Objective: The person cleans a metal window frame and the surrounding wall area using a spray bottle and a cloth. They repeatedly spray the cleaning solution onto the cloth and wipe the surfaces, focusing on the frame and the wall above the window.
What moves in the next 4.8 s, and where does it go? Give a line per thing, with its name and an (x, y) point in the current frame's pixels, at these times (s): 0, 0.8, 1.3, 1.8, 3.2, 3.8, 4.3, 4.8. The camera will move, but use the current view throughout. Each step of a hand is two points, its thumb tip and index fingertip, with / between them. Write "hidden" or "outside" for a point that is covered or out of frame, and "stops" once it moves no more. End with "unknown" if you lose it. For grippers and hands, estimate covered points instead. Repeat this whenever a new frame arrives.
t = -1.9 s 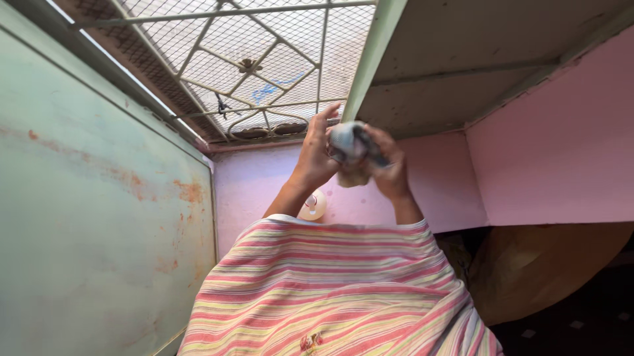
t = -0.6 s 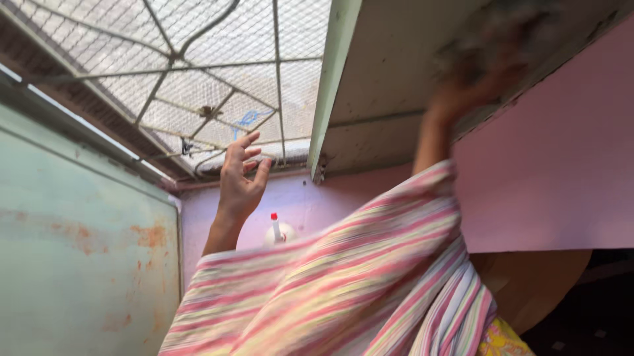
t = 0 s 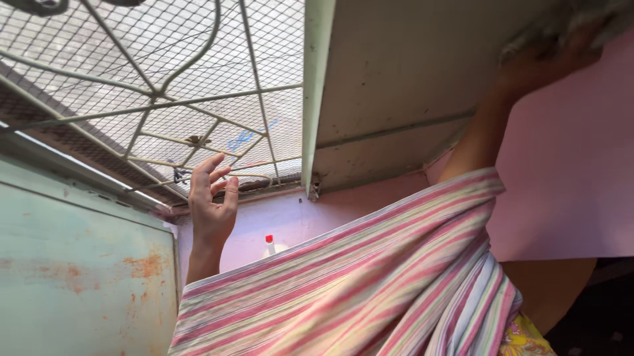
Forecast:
checkered cloth: (565, 28) (409, 122) (354, 148) (406, 158) (331, 167) (340, 211) (339, 216) (370, 231)
left hand: (234, 177)/(221, 154) (256, 170)/(246, 147) (240, 179)/(229, 157) (241, 187)/(236, 168) (277, 201)/(276, 184) (324, 205)/(331, 193) (333, 226)/(324, 191) (329, 220)/(329, 203)
right hand: (544, 52)/(592, 26) (391, 149)/(399, 136) (352, 159)/(363, 146) (363, 168)/(375, 159) (334, 174)/(340, 155) (362, 219)/(353, 190) (358, 219)/(360, 209) (363, 229)/(365, 213)

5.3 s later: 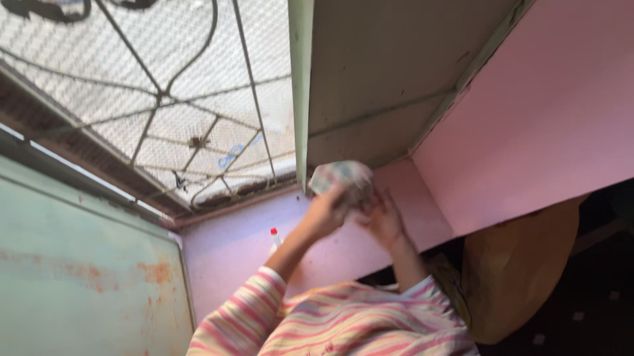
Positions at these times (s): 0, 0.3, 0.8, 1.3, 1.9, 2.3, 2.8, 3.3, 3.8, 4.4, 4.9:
checkered cloth: (343, 182) (403, 153) (414, 0) outside (444, 44) (390, 83) (437, 84) (338, 113) (337, 169) (291, 212) (271, 183)
green metal window shutter: (391, 79) (391, 79) (391, 79) (391, 79) (391, 79) (391, 79) (391, 79) (391, 79) (391, 79) (391, 79) (409, 56)
left hand: (350, 205)/(353, 193) (364, 200)/(375, 184) (339, 135)/(354, 118) (334, 127)/(347, 113) (340, 132)/(353, 120) (336, 151)/(350, 141) (305, 168)/(318, 155) (297, 175)/(310, 162) (290, 196)/(288, 171) (285, 206)/(292, 188) (286, 188)/(296, 185)
right hand: (389, 188)/(367, 186) (422, 150)/(408, 138) (366, 15)/outside outside (445, 53)/(467, 44) (380, 73)/(397, 52) (447, 71)/(461, 71) (340, 105)/(355, 86) (359, 141)/(335, 131) (306, 123)/(310, 112) (308, 118)/(319, 125)

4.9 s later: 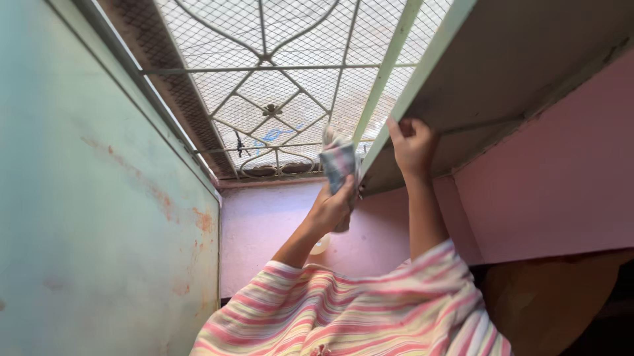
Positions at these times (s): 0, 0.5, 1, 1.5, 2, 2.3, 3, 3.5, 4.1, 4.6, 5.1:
checkered cloth: (338, 170) (499, 163) (577, 175) (587, 180) outside outside outside (562, 122) (581, 120) (524, 208) (571, 254)
green metal window shutter: (495, 84) (582, 143) (631, 205) outside outside outside stops
left hand: (353, 177)/(358, 178) (480, 194)/(496, 167) (590, 224)/(597, 185) (618, 230)/(631, 192) outside outside outside (609, 147)/(616, 108) (592, 134)/(593, 102) (537, 240)/(539, 216) (575, 308)/(594, 296)
right hand: (391, 119)/(398, 128) (490, 222)/(481, 219) (581, 280)/(582, 258) (612, 284)/outside outside outside outside (546, 121)/(566, 85) (575, 125)/(592, 98) (523, 205)/(526, 185) (571, 273)/(588, 251)

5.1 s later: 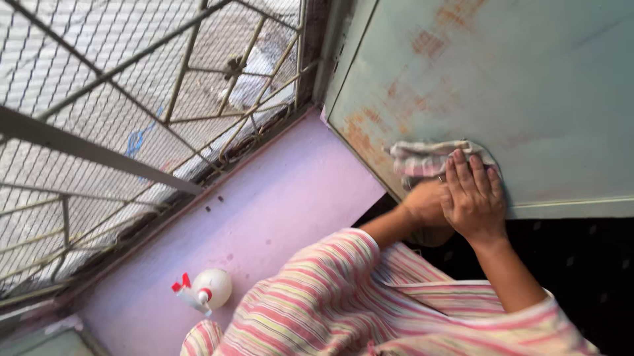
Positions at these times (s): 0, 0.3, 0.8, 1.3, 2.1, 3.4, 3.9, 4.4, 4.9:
checkered cloth: (441, 164) (432, 166) (362, 150) (379, 170) (404, 202) (413, 230) (341, 233) (263, 236) (245, 206)
left hand: (461, 209)/(472, 189) (390, 198)/(407, 184) (334, 191)/(338, 176) (324, 211)/(328, 195) (332, 224)/(333, 202) (338, 248)/(340, 225) (324, 263)/(299, 224) (255, 231)/(224, 212) (207, 206)/(204, 185)
right hand: (444, 189)/(449, 160) (420, 187)/(437, 157) (356, 148)/(348, 133) (377, 172)/(372, 155) (401, 200)/(392, 183) (412, 229)/(407, 218) (359, 222)/(345, 212) (289, 206)/(287, 209) (248, 190)/(255, 178)

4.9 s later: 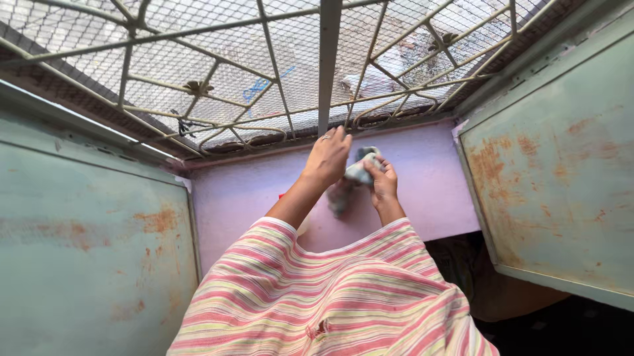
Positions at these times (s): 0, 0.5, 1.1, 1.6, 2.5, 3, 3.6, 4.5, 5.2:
checkered cloth: (357, 176) (369, 111) (382, 97) (394, 102) (407, 97) (434, 93) (388, 118) (366, 130) (331, 131)
left hand: (341, 158)/(346, 140) (337, 111)/(353, 82) (330, 124)/(345, 83) (332, 130)/(345, 84) (339, 129)/(347, 85) (341, 127)/(346, 85) (341, 126)/(346, 84) (332, 118)/(344, 94) (280, 110)/(289, 93)
right hand: (368, 164)/(376, 157) (351, 116)/(357, 106) (393, 87)/(399, 86) (387, 94)/(400, 88) (422, 85)/(432, 89) (437, 88)/(449, 86) (383, 112)/(385, 111) (365, 121)/(371, 113) (337, 130)/(338, 114)

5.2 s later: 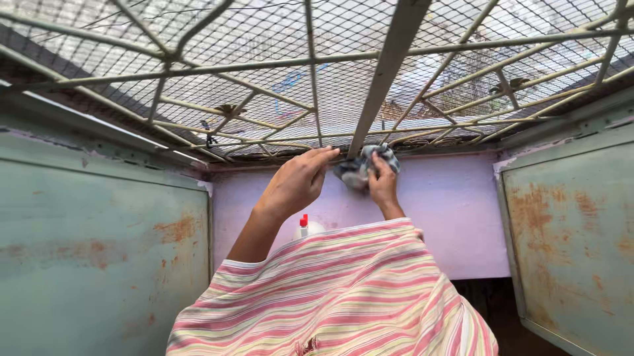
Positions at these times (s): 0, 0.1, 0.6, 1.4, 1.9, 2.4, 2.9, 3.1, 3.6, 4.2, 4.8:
checkered cloth: (365, 167) (362, 172) (337, 176) (335, 166) (384, 84) (367, 133) (357, 156) (338, 163) (315, 171) (327, 150) (302, 175)
left hand: (325, 167)/(337, 149) (318, 173)/(327, 156) (330, 206)/(339, 178) (311, 194)/(310, 184) (324, 192)/(325, 178) (322, 197)/(321, 182) (309, 205)/(306, 184) (300, 208)/(298, 188) (293, 206)/(288, 184) (293, 214)/(287, 202) (279, 210)/(270, 184)
right hand: (372, 166)/(375, 150) (370, 171)/(371, 153) (358, 186)/(360, 163) (340, 185)/(353, 160) (359, 103)/(386, 83) (362, 141)/(392, 126) (341, 163)/(341, 145) (334, 164)/(335, 145) (329, 173)/(317, 151) (336, 153)/(329, 128) (316, 182)/(299, 163)

